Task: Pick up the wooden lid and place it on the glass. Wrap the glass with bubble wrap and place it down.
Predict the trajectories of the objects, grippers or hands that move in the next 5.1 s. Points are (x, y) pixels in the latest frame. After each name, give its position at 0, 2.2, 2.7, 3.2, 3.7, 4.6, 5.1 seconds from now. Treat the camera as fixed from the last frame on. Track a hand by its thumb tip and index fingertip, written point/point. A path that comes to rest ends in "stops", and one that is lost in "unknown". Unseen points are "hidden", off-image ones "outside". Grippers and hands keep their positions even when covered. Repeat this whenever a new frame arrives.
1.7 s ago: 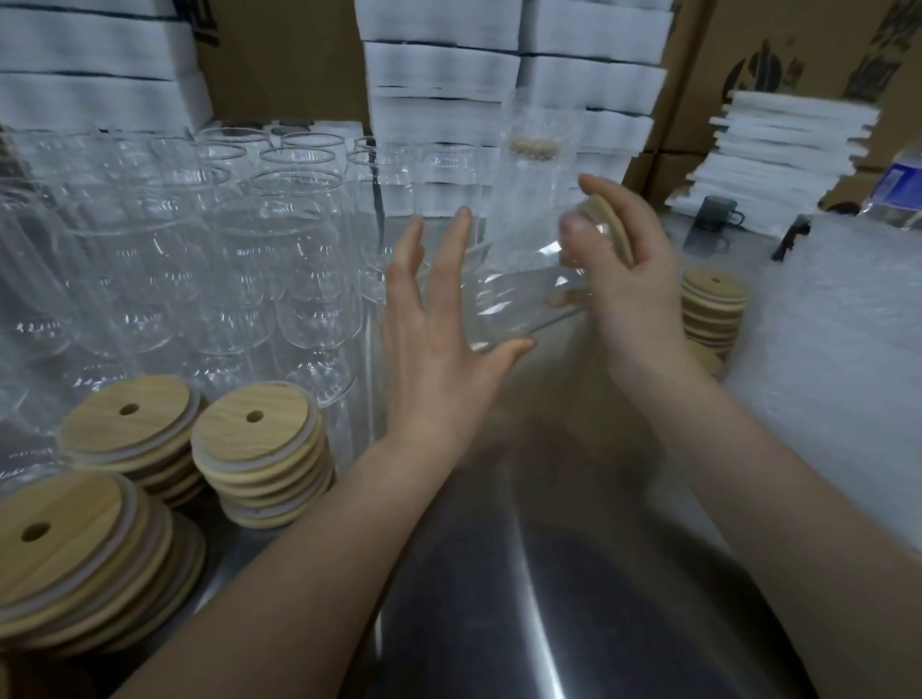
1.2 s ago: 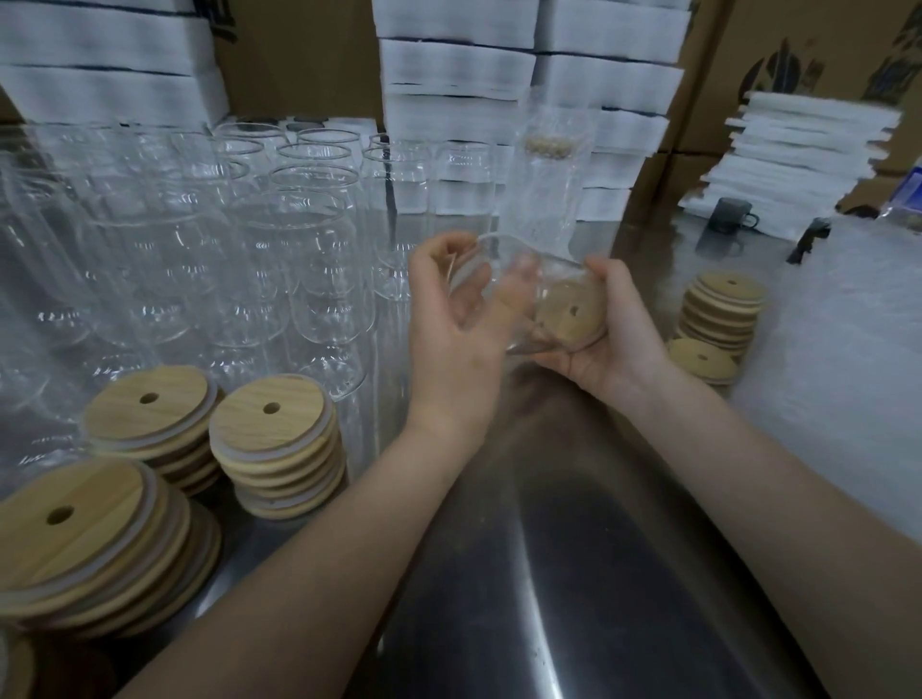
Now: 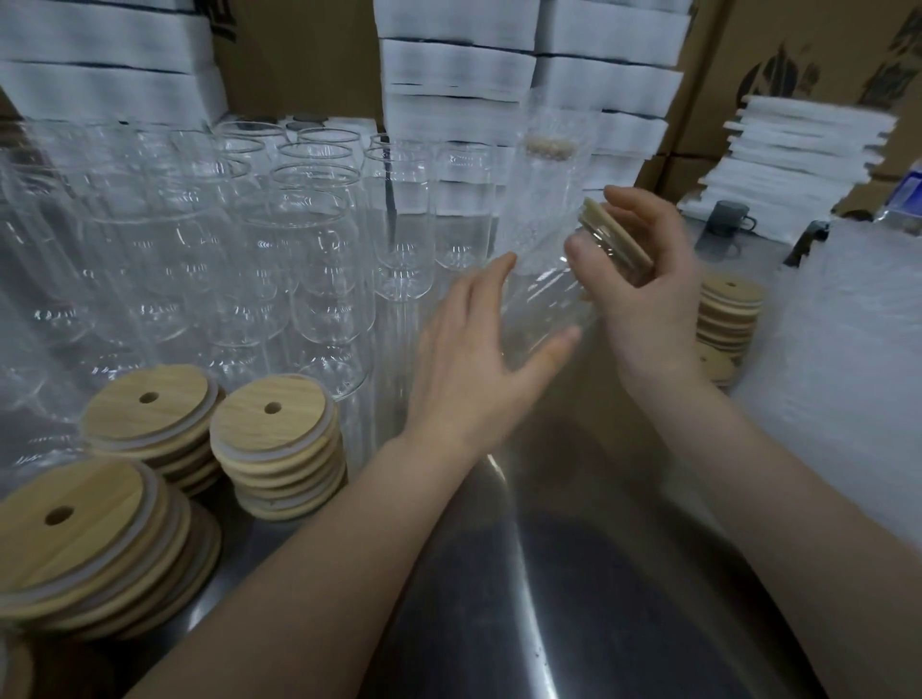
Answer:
clear glass with wooden lid: (559, 284) (443, 276) stops
bubble wrap bag: hidden (703, 223) (560, 370) (560, 368) (564, 347) (569, 355) (563, 358)
left hand: (570, 325)/(510, 258) (575, 325)/(561, 237) (544, 358)/(534, 332) (507, 290)/(549, 328) (547, 345)/(544, 327) (532, 356)/(527, 327) (560, 342)/(531, 312)
right hand: (569, 237)/(605, 198) (710, 180)/(707, 113) (559, 269)/(558, 228) (502, 337)/(508, 309) (554, 334)/(531, 310) (601, 303)/(553, 295) (558, 338)/(533, 299)

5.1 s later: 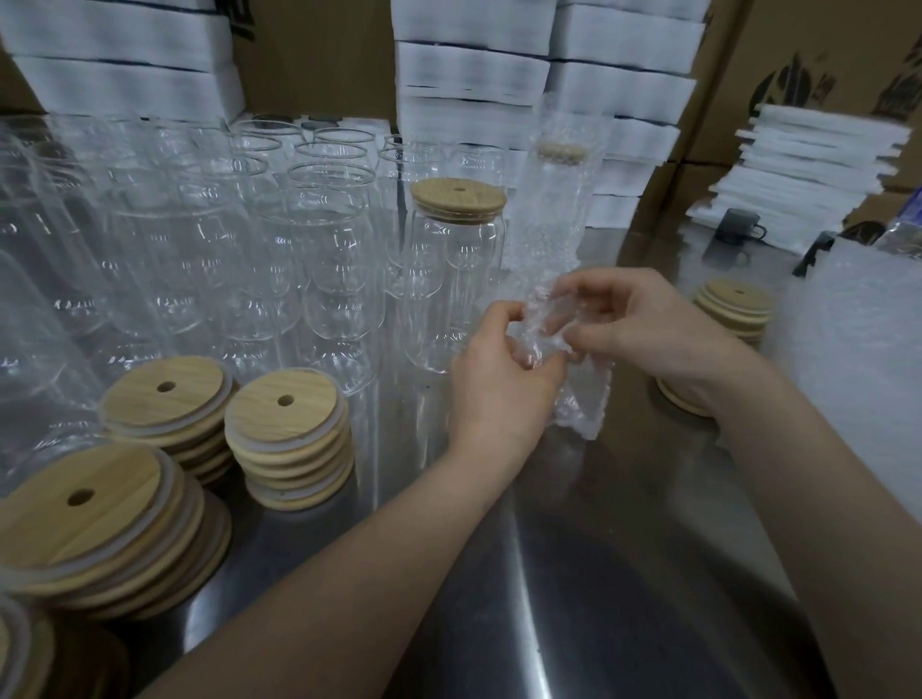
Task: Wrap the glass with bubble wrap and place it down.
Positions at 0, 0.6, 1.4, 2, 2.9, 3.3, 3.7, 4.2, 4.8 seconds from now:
clear glass with wooden lid: (454, 277) (454, 277) (611, 224) (626, 217) (580, 234) (567, 239) (601, 225) (560, 241) (530, 262)
bubble wrap bag: (571, 360) (568, 341) (583, 350) (576, 343) (538, 286) (536, 273) (554, 259) (535, 273) (516, 286)
left hand: (568, 345)/(540, 314) (539, 351)/(537, 371) (508, 305)/(526, 355) (494, 286)/(511, 339) (575, 324)/(485, 215) (587, 316)/(466, 207) (558, 338)/(454, 244) (579, 326)/(462, 251) (577, 316)/(473, 242)
right hand: (566, 340)/(543, 301) (517, 218)/(543, 137) (644, 172)/(656, 141) (626, 188)/(716, 111) (562, 214)/(642, 151) (539, 230)/(621, 157) (601, 183)/(691, 132) (524, 241)/(620, 138) (497, 270)/(560, 159)

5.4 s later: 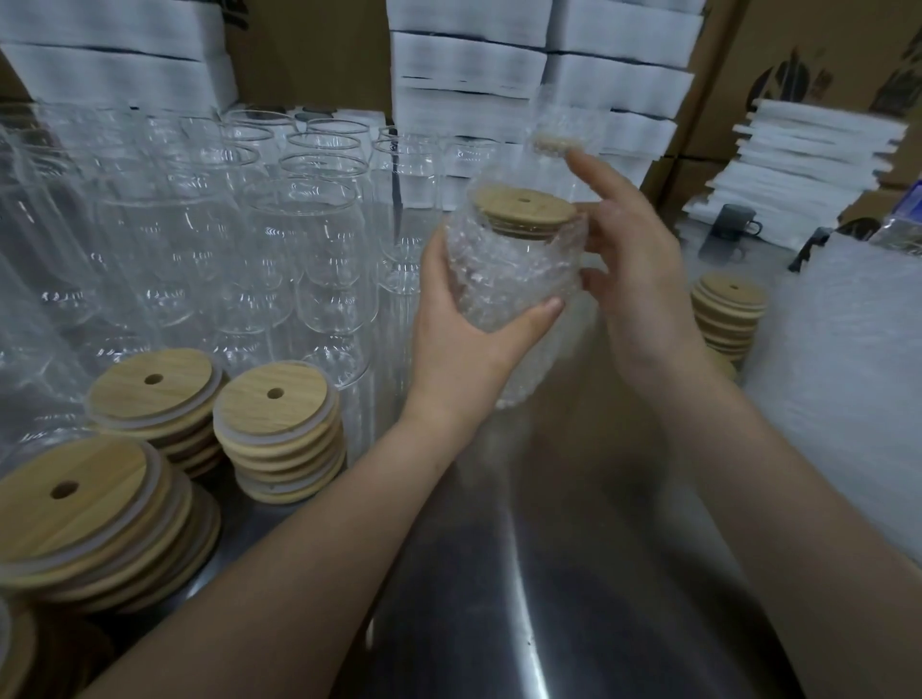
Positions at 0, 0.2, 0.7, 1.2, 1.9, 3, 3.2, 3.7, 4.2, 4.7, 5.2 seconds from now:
clear glass with wooden lid: (514, 281) (517, 291) (512, 295) (524, 300) (532, 302) (537, 302) (538, 302) (534, 306) (526, 305) (540, 299) (549, 302)
bubble wrap bag: (511, 293) (518, 291) (513, 281) (525, 287) (532, 287) (530, 287) (538, 290) (535, 303) (528, 309) (544, 305) (547, 309)
left hand: (556, 304)/(463, 224) (552, 312)/(467, 237) (506, 263)/(486, 233) (473, 206)/(479, 201) (501, 225)/(506, 214) (456, 372)/(462, 355) (499, 375)/(499, 291) (499, 196)/(497, 197) (454, 230)/(474, 203) (539, 297)/(535, 201) (493, 315)/(535, 275)
right hand: (589, 206)/(566, 148) (591, 240)/(602, 171) (573, 222)/(551, 203) (602, 211)/(606, 211) (592, 206)/(581, 198) (609, 200)/(597, 186) (610, 199)/(603, 185) (605, 195)/(612, 177) (597, 233)/(598, 217) (556, 194)/(546, 217) (511, 231)/(549, 205)

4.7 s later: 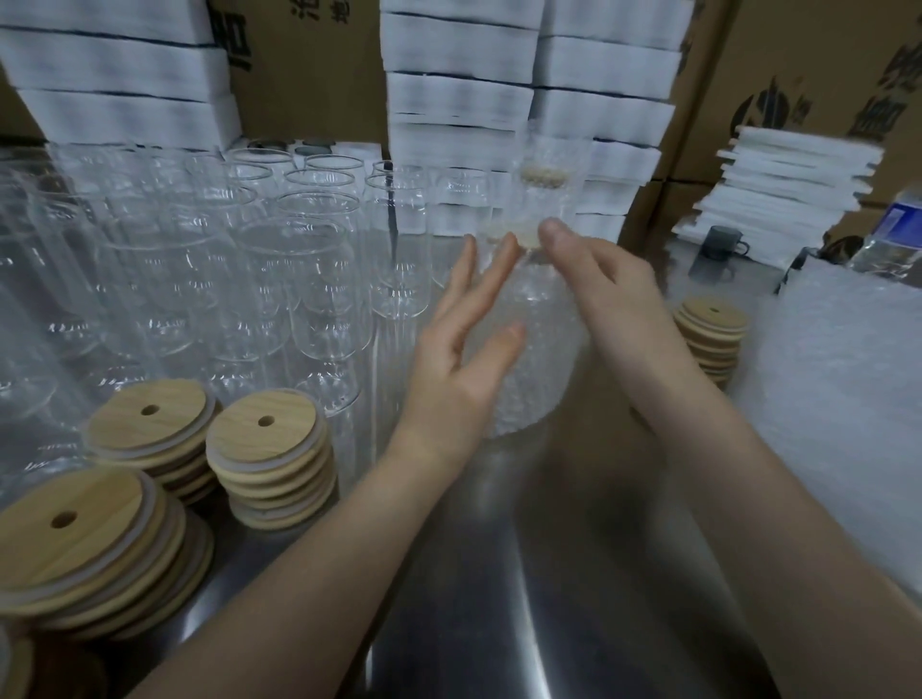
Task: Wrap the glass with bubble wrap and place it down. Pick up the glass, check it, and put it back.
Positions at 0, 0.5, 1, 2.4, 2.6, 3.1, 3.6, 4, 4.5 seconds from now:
clear glass with wooden lid: (521, 329) (523, 325) (586, 242) (593, 219) stops
bubble wrap bag: (524, 334) (519, 330) (576, 248) (592, 220) stops
clear glass without lid: (461, 223) (461, 223) (461, 223) (461, 223) (461, 223) (484, 258) (480, 297) (489, 298) (488, 293)
left hand: (519, 328)/(513, 238) (478, 344)/(515, 307) (473, 368)/(505, 369) (465, 373)/(500, 373) (464, 373)/(498, 373) (473, 362)/(446, 292) (535, 359)/(444, 269) (533, 365)/(450, 269) (526, 355)/(446, 254)
right hand: (533, 232)/(528, 250) (493, 265)/(532, 237) (595, 171)/(642, 181) (498, 148)/(486, 129) (469, 199)/(472, 177) (514, 212)/(512, 209) (498, 277)/(507, 242) (522, 272)/(525, 223) (513, 286)/(524, 232)

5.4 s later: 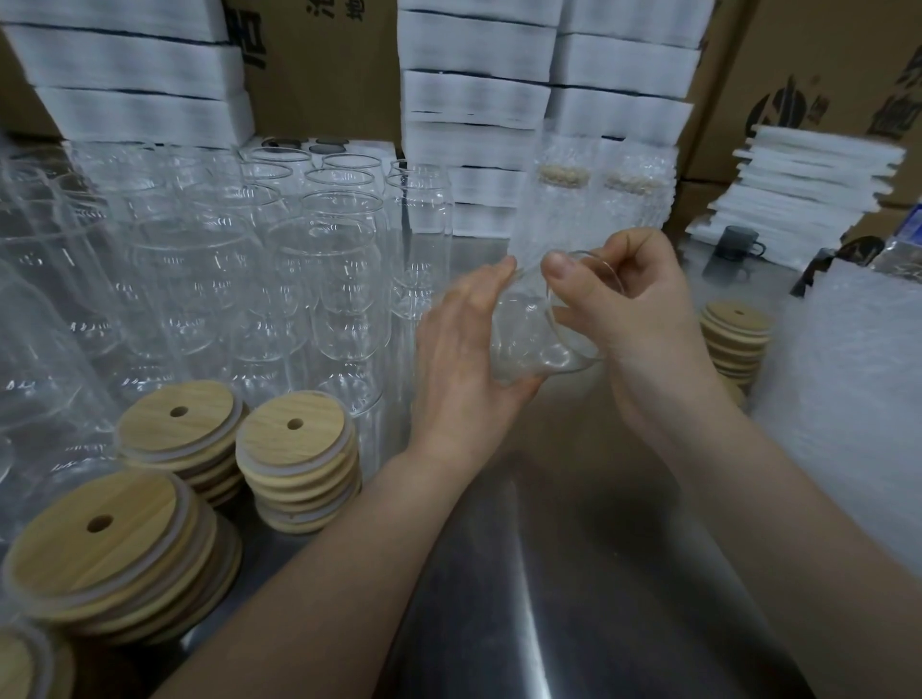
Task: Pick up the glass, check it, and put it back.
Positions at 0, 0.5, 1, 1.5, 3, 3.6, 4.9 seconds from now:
clear glass without lid: (547, 317) (540, 306) (508, 291) (524, 305) (518, 320) (505, 329) (538, 313)
left hand: (555, 360)/(501, 258) (563, 351)/(488, 257) (542, 347)/(456, 256) (543, 348)/(469, 251) (507, 281)/(496, 285) (428, 249)/(524, 286) (453, 223)/(553, 263)
right hand: (536, 263)/(597, 266) (586, 247)/(570, 254) (561, 287)/(541, 225) (514, 318)/(563, 246) (518, 289)/(541, 255) (516, 295)/(513, 254) (538, 293)/(532, 254)

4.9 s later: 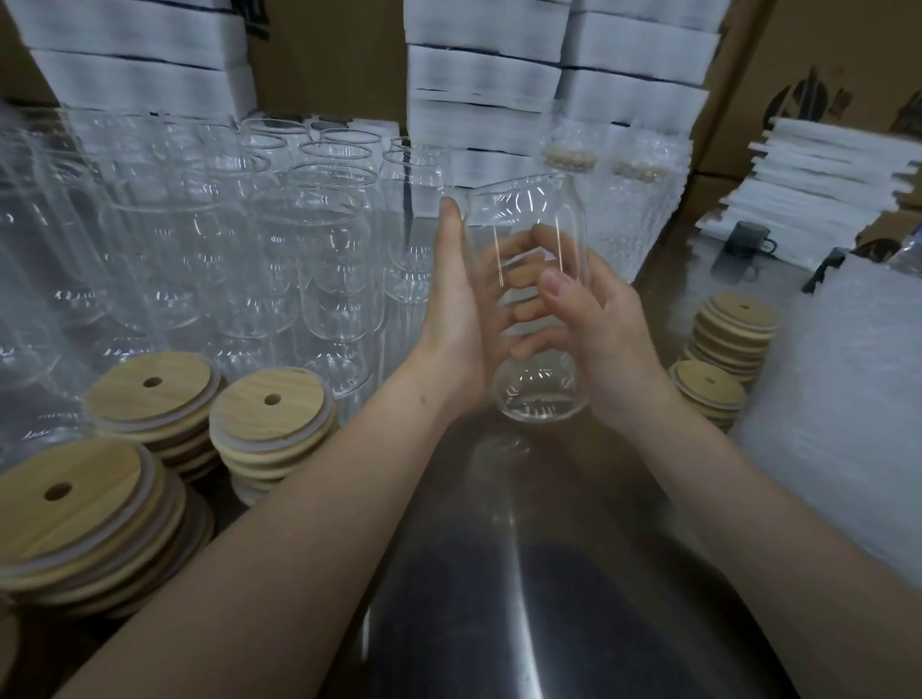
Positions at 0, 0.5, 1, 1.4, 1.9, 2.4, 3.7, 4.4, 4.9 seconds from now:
clear glass without lid: (533, 297) (510, 297) (537, 306) (538, 305) (563, 295) (555, 318) (552, 315) (558, 321) (580, 299)
left hand: (448, 198)/(551, 246) (442, 200)/(503, 249) (466, 214)/(537, 261) (459, 218)/(546, 267) (494, 217)/(546, 251) (497, 214)/(576, 253) (484, 246)/(547, 267) (515, 248)/(590, 308) (490, 218)/(586, 286)
right hand: (532, 274)/(529, 234) (516, 266)/(548, 220) (540, 251)/(544, 233) (570, 235)/(563, 213) (535, 238)/(589, 220) (575, 246)/(527, 254) (524, 273)/(581, 214) (573, 244)/(566, 193) (610, 225)/(586, 209)

